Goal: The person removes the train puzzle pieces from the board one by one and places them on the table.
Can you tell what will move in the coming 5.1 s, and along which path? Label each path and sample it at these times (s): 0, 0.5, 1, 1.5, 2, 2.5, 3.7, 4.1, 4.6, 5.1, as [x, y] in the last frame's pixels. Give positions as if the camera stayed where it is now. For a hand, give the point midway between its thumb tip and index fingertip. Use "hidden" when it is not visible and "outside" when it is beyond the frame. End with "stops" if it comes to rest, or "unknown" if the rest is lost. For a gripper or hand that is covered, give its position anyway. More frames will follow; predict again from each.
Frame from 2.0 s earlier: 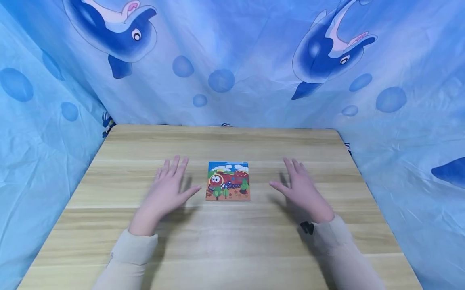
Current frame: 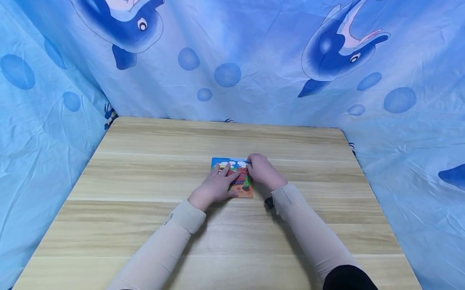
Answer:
puzzle piece with white cloud and red tab: [245, 166] [245, 165] [251, 164] [273, 162] [295, 163] [298, 164] stops
right hand: [243, 165] [242, 163] [249, 160] [274, 158] [296, 158] [298, 162] [298, 164] [296, 158] [263, 161] [240, 166]

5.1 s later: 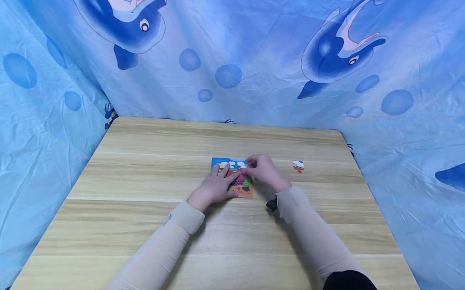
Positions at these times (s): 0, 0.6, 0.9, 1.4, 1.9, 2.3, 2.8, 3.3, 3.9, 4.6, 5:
puzzle piece with blue sky and clouds: [233, 164] [233, 164] [233, 164] [233, 164] [233, 164] [233, 164] [232, 164] [233, 162] [258, 162] [282, 162] [281, 163]
left hand: [236, 184] [225, 175] [221, 172] [222, 172] [220, 168] unknown
right hand: [240, 166] [232, 169] [230, 171] [230, 172] [230, 172] [231, 171] [231, 168] [233, 162] [257, 160] [283, 160] [281, 163]

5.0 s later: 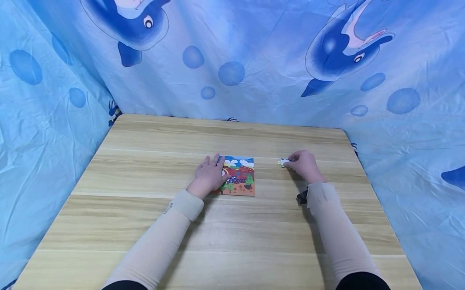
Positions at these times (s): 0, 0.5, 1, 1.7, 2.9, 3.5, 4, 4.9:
corner puzzle piece with sky and greenery: hidden hidden hidden hidden [221, 163] [221, 163] [222, 162] [265, 156]
right hand: [283, 162] [282, 162] [281, 158] [258, 157] [223, 167] [220, 169] [222, 162] [263, 153]

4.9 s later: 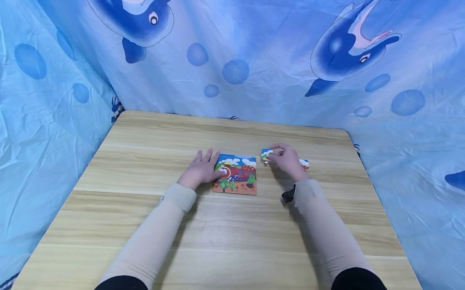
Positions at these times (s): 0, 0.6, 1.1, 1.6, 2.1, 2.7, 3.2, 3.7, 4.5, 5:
red puzzle piece with green cactus: [248, 175] [248, 175] [248, 175] [248, 175] [248, 175] [248, 175] [248, 175] [248, 174] [250, 171] [273, 169]
left hand: [218, 162] [219, 162] [218, 162] [218, 162] [218, 161] [221, 164] [235, 174] unknown
right hand: [265, 153] [266, 159] [265, 160] [254, 163] [246, 176] [247, 177] [247, 177] [247, 177] [252, 169] [275, 166]

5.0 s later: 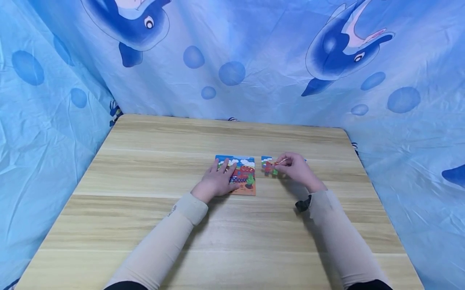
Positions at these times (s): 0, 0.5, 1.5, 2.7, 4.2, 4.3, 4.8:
red puzzle piece with green cactus: [271, 169] [292, 175] [303, 177] stops
right hand: [273, 166] [295, 171] [305, 176] [298, 164] [240, 172] [238, 173] [231, 174]

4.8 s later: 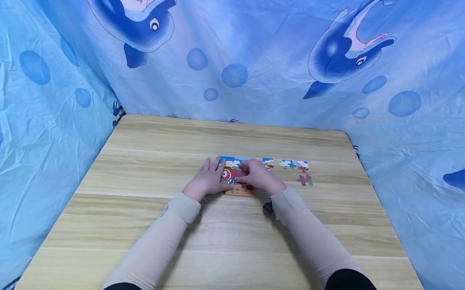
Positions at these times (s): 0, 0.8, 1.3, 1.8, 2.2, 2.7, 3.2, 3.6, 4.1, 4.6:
red puzzle piece with blue train wheels: [235, 176] [234, 176] [234, 175] [234, 175] [235, 175] [243, 174] [255, 170] [270, 171] [287, 176] [290, 179]
right hand: [233, 175] [231, 172] [231, 170] [231, 168] [231, 168] [239, 164] [253, 161] [267, 163] [285, 169] [288, 176]

